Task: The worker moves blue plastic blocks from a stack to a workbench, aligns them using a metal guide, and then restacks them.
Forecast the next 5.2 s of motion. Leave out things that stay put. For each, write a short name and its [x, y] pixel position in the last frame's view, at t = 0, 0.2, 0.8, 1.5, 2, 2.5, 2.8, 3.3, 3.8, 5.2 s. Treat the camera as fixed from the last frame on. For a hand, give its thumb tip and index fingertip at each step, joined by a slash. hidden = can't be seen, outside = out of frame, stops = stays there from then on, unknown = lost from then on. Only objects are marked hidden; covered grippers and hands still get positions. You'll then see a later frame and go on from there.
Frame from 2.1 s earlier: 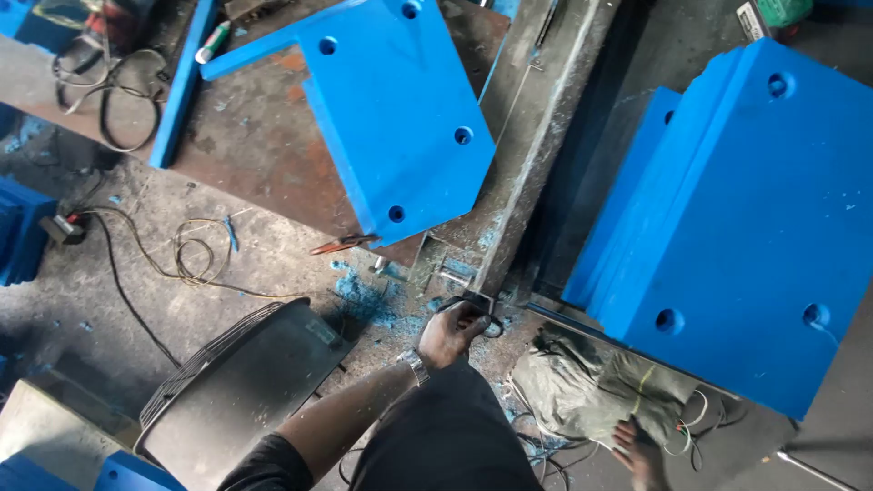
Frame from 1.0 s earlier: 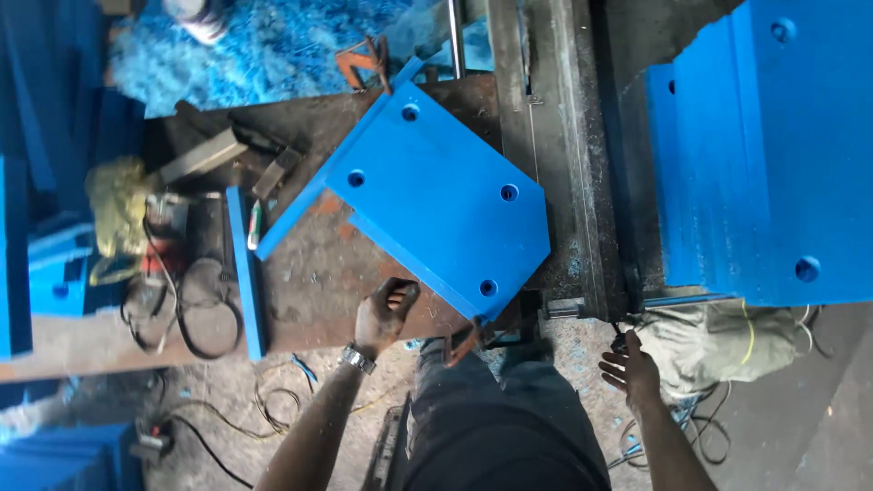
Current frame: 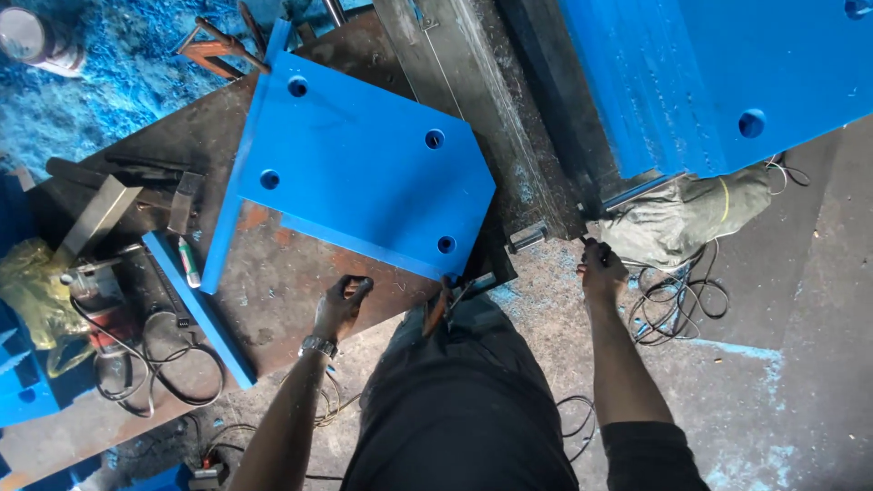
blue plastic plate with cut corner: [366, 166] [366, 166] [366, 166] [366, 166] [366, 166] [366, 166] [366, 166] [385, 152] [376, 149] [376, 161]
black clamping knob: [596, 259] [596, 257] [598, 257] [598, 222] stops
left hand: [372, 283]/[368, 285] [376, 285]/[372, 283] [380, 290]/[377, 289] [378, 289]/[373, 291] [365, 297]/[354, 299] [292, 347]/[294, 345] [288, 346]/[293, 342] [261, 198]/[249, 186] [255, 165]/[223, 155] [258, 176]/[232, 167]
right hand: [596, 245]/[597, 257] [574, 253]/[600, 239] [577, 262]/[604, 244] [508, 202]/[515, 210] [510, 198]/[515, 204] [524, 187]/[528, 188] [519, 184]/[528, 194] [483, 173]/[502, 161] [455, 161]/[483, 147] [456, 167]/[492, 168]

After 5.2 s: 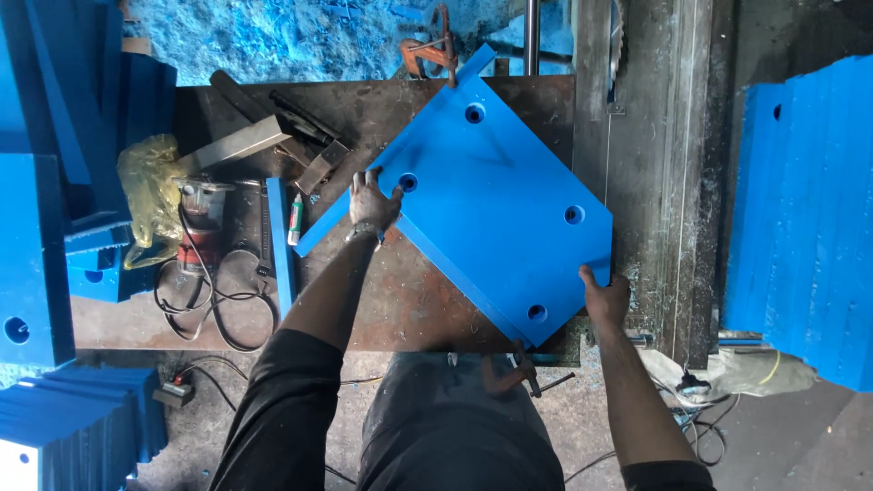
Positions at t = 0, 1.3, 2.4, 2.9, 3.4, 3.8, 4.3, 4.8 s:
blue plastic plate with cut corner: [496, 210] [553, 265] outside outside outside outside outside outside
left hand: [399, 191]/[380, 170] [397, 186]/[400, 190] outside outside outside outside outside outside
right hand: [578, 268]/[606, 280] [649, 391]/[676, 407] outside outside outside outside outside outside

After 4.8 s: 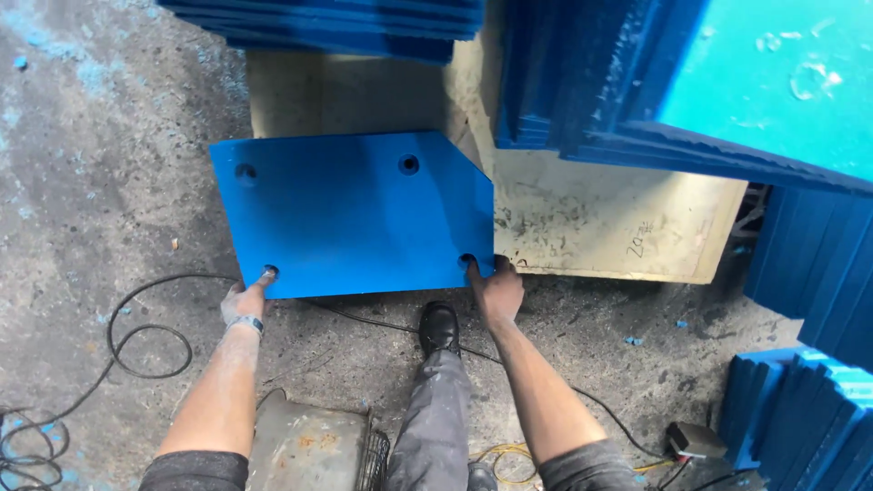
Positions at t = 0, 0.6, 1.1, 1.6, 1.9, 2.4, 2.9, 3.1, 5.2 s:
blue plastic plate with cut corner: [357, 215] [345, 218] [350, 216] [350, 216] [349, 221] [349, 238] [342, 249] [338, 256] hidden
left hand: [276, 277]/[253, 282] [265, 282]/[250, 297] [267, 282]/[250, 292] [265, 281]/[242, 291] [256, 289]/[236, 292] [338, 224]/[309, 205] [378, 199]/[362, 158] [371, 202]/[358, 167] unknown
right hand: [469, 265]/[492, 267] [468, 258]/[491, 269] [470, 255]/[493, 267] [467, 261]/[487, 265] [469, 266]/[486, 263] [463, 270]/[483, 258] [450, 274]/[470, 263] [444, 274]/[466, 263] outside

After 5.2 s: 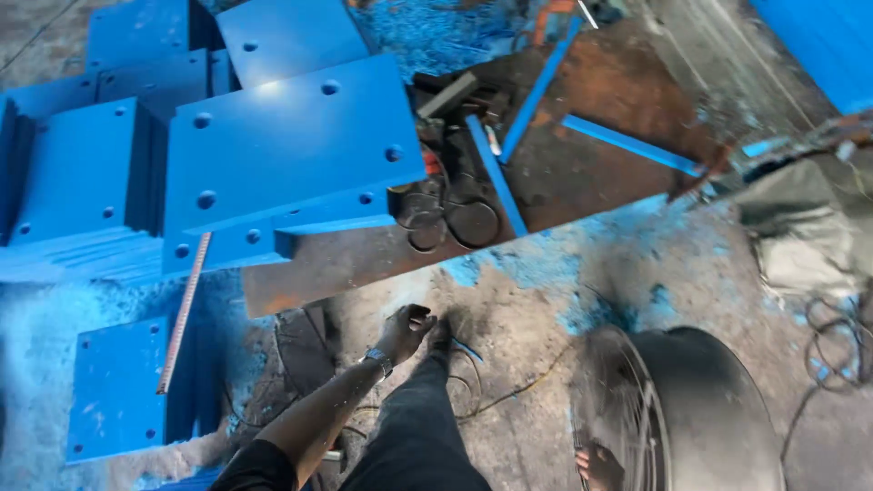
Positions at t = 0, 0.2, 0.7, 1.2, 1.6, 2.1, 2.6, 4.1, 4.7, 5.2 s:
rectangular blue plastic plate with four holes: [289, 143] [289, 143] [290, 95] [308, 96] [428, 63] outside outside outside outside outside
left hand: [437, 322]/[428, 310] [337, 231]/[348, 238] [192, 140]/[194, 166] [203, 134]/[214, 165] [321, 87]/[329, 115] [438, 35]/[434, 66] outside outside outside outside
right hand: [598, 467]/[593, 464] [561, 305]/[557, 309] [382, 64]/[396, 85] [414, 75]/[418, 98] [551, 68]/[542, 88] outside/[659, 18] outside outside/[671, 19] [666, 6]/[678, 31] [668, 25]/[680, 39]

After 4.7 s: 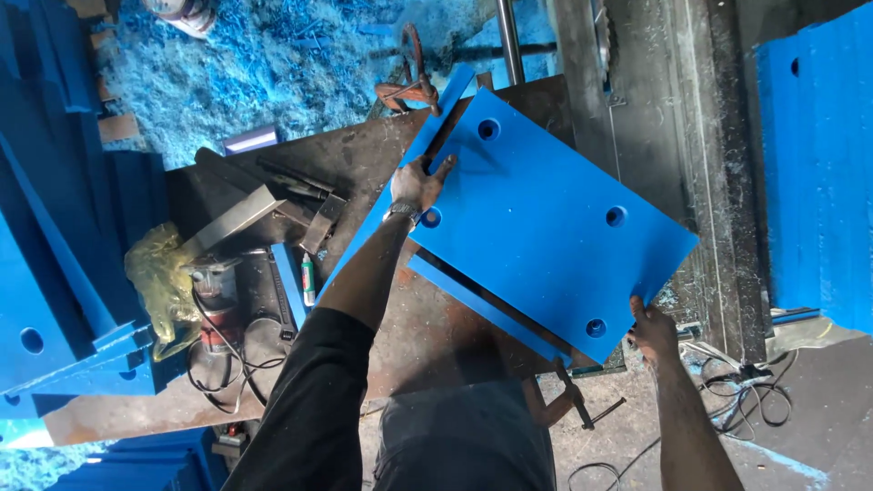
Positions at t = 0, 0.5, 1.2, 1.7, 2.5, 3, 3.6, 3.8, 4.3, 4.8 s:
rectangular blue plastic plate with four holes: [535, 225] [538, 223] [542, 220] [542, 214] [535, 218] [539, 208] [543, 204] [542, 199] stops
left hand: [453, 161]/[433, 167] [450, 205]/[432, 158] [434, 211]/[428, 172] [434, 204]/[423, 171] [427, 207]/[416, 175] [428, 203]/[415, 179] [432, 201]/[412, 180] [432, 199]/[411, 176] [418, 200]/[413, 177] [450, 211]/[446, 194]
right hand: [633, 296]/[636, 313] [634, 291]/[640, 310] [635, 290]/[640, 308] [634, 287]/[641, 303] [627, 293]/[631, 301] [648, 284]/[640, 287] [648, 279]/[653, 280] [643, 274]/[649, 278] [634, 279]/[633, 277] [639, 277]/[636, 275]

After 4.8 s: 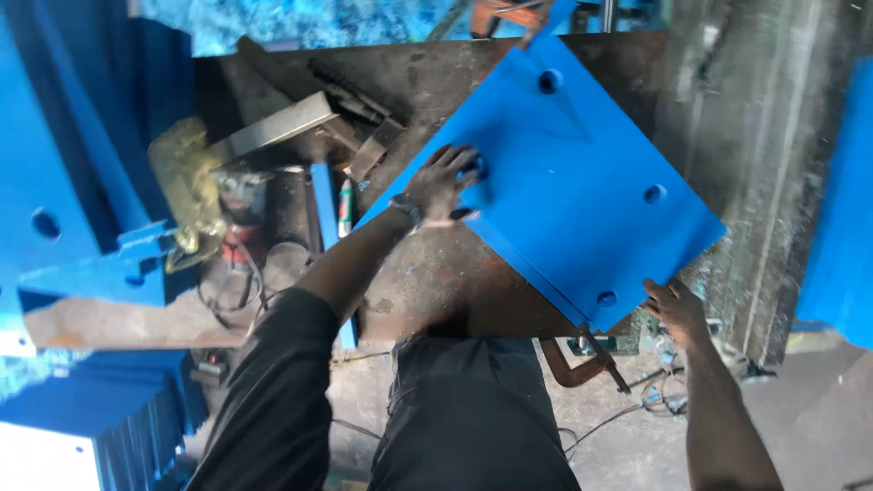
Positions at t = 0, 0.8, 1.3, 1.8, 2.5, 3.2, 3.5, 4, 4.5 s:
rectangular blue plastic plate with four holes: [576, 184] [575, 198] [576, 204] [606, 201] [598, 195] [593, 185] [593, 190] [585, 178] [637, 241]
left hand: [487, 183]/[485, 163] [453, 227]/[458, 175] [455, 229]/[458, 172] [472, 204]/[470, 176] [458, 211]/[473, 159] [470, 231]/[486, 161] [471, 229]/[484, 162] [457, 172]/[473, 151] [644, 313]/[660, 281]
right hand: [664, 281]/[659, 279] [580, 334]/[603, 302] [570, 340]/[594, 308] [605, 307]/[608, 308] [584, 338]/[613, 304] [622, 319]/[633, 327] [618, 323]/[622, 341] [578, 308]/[595, 289] [644, 400]/[672, 397]

